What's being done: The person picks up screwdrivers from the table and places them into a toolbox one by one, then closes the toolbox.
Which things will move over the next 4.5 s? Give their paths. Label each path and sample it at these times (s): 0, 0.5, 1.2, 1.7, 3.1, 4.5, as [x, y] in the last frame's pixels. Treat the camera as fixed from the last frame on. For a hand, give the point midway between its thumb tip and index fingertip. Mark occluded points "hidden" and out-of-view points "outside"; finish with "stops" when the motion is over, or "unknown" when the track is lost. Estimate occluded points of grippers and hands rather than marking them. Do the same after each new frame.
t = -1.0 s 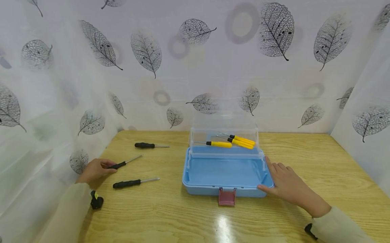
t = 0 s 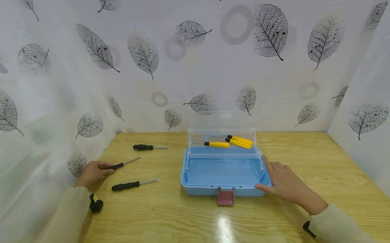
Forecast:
black-handled screwdriver: [120, 165] [119, 163] [124, 158] [130, 155] [161, 151] [191, 144]
left hand: [114, 170] [112, 169] [116, 163] [123, 158] [153, 154] [182, 147]

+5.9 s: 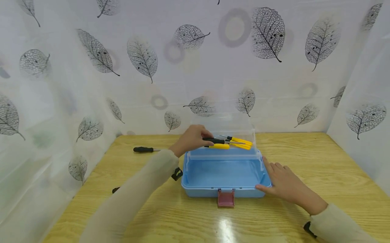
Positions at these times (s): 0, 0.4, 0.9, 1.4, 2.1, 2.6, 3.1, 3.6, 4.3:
black-handled screwdriver: [222, 142] [228, 143] [231, 146] [233, 148] [232, 150] stops
left hand: [214, 143] [219, 143] [223, 146] [225, 148] [224, 150] stops

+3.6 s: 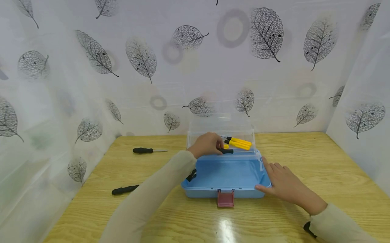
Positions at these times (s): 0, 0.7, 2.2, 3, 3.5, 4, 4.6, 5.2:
left hand: [222, 153] [222, 153] [219, 152] [214, 152] [201, 150] [186, 149] [168, 154] [148, 160]

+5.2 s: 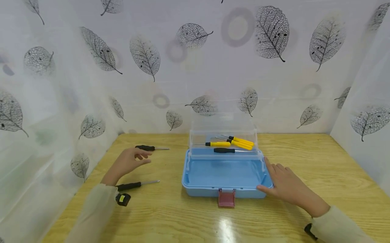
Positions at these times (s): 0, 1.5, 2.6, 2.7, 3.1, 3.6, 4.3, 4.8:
left hand: [150, 158] [131, 180] [127, 189] stops

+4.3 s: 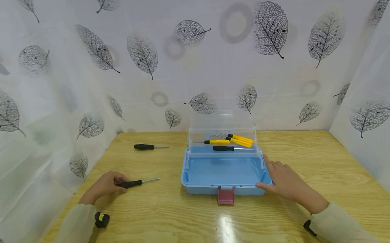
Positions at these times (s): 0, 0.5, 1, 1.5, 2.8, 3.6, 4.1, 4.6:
large black-handled screwdriver: [138, 182] [138, 182] [138, 182] [138, 181] [141, 176] [148, 166] [150, 162] [152, 158]
left hand: [128, 189] [126, 189] [126, 189] [127, 188] [131, 182] [136, 171] [138, 167] [139, 164]

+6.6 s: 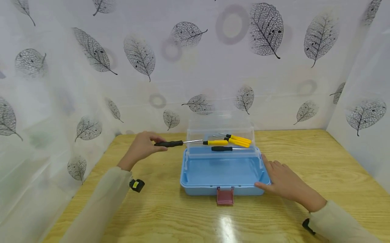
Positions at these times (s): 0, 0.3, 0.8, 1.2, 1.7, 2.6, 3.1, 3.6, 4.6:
large black-handled screwdriver: [179, 143] [184, 140] [196, 137] [207, 136] [216, 137] [227, 143] [229, 146] [230, 147] [232, 149]
left hand: [167, 147] [172, 144] [184, 140] [195, 138] [204, 139] [216, 144] [218, 146] [219, 147] [221, 149]

